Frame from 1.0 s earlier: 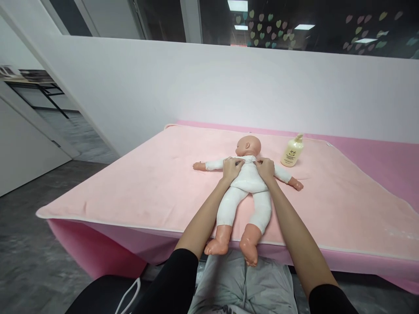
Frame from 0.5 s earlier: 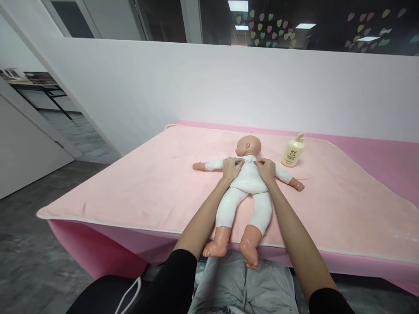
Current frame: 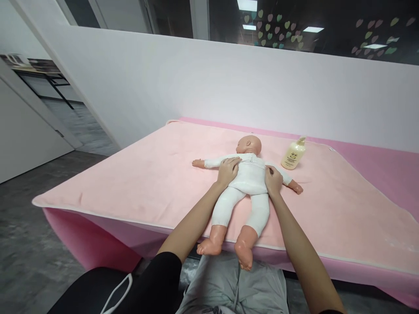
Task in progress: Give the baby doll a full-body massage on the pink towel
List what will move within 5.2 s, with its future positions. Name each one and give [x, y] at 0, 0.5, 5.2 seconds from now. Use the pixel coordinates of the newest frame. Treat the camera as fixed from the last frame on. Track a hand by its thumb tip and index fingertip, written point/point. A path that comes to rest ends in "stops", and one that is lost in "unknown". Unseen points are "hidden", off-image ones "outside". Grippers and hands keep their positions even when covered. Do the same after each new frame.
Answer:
left hand: [236, 165]/[242, 161] [237, 163]/[229, 161] [242, 142]/[237, 135]
right hand: [268, 168]/[264, 166] [266, 168]/[264, 168] [279, 147]/[278, 147]

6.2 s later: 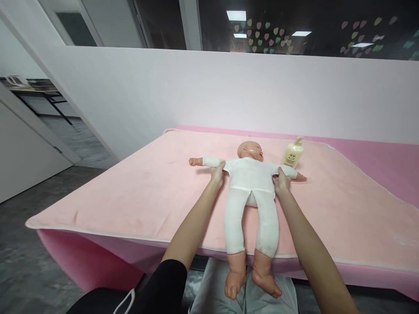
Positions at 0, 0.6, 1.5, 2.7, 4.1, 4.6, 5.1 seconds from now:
left hand: [225, 161]/[221, 161] [192, 164]/[178, 160] [247, 170]/[245, 157] [241, 144]/[241, 139] [241, 146]/[246, 140] stops
right hand: [278, 168]/[279, 169] [299, 173]/[306, 170] [257, 161]/[258, 156] [257, 164]/[254, 156] [250, 145]/[249, 141] stops

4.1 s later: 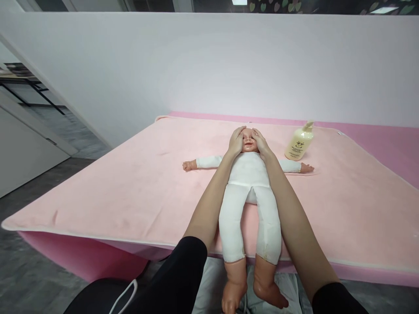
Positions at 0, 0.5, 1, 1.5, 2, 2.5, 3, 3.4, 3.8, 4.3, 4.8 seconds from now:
left hand: [241, 134]/[247, 127] [244, 130]/[247, 127] [243, 133]/[248, 126] [239, 135]/[246, 128] [246, 134]/[248, 126] [240, 136]/[246, 128] [239, 134]/[246, 128] [251, 140]/[244, 128] [253, 150]/[247, 130] [251, 149]/[241, 128] [249, 147]/[242, 130]
right hand: [252, 133]/[251, 128] [254, 131]/[252, 128] [254, 132]/[253, 128] [256, 133]/[253, 129] [253, 133]/[254, 130] [257, 133]/[254, 130] [256, 132]/[253, 129] [256, 133]/[254, 129] [249, 148]/[256, 130] [250, 148]/[255, 132] [254, 143]/[256, 132]

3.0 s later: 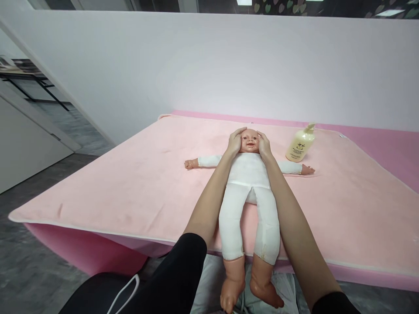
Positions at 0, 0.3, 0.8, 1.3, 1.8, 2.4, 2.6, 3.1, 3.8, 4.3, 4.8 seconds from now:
left hand: [241, 134]/[247, 128] [252, 141]/[245, 128] [254, 150]/[248, 130] [252, 149]/[242, 128] [250, 147]/[243, 130] [254, 149]/[246, 128] stops
right hand: [257, 133]/[255, 130] [257, 134]/[255, 130] [250, 148]/[257, 130] [251, 148]/[256, 132] [254, 144]/[257, 133] [256, 141]/[258, 134] [250, 148]/[258, 134] stops

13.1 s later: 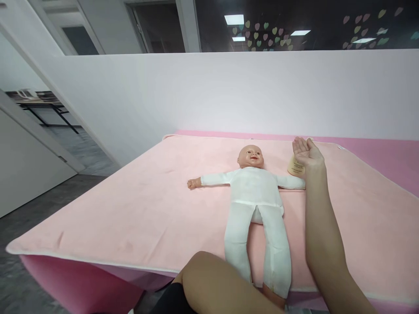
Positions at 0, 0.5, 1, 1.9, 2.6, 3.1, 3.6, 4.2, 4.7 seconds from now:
right hand: [308, 139]/[303, 137] [310, 144]/[305, 133] [313, 143]/[304, 134] [254, 175]/[251, 176] [267, 178]/[262, 179] [273, 175]/[268, 177] [256, 187]/[249, 187] [248, 188]/[249, 175] [261, 179]/[269, 172]

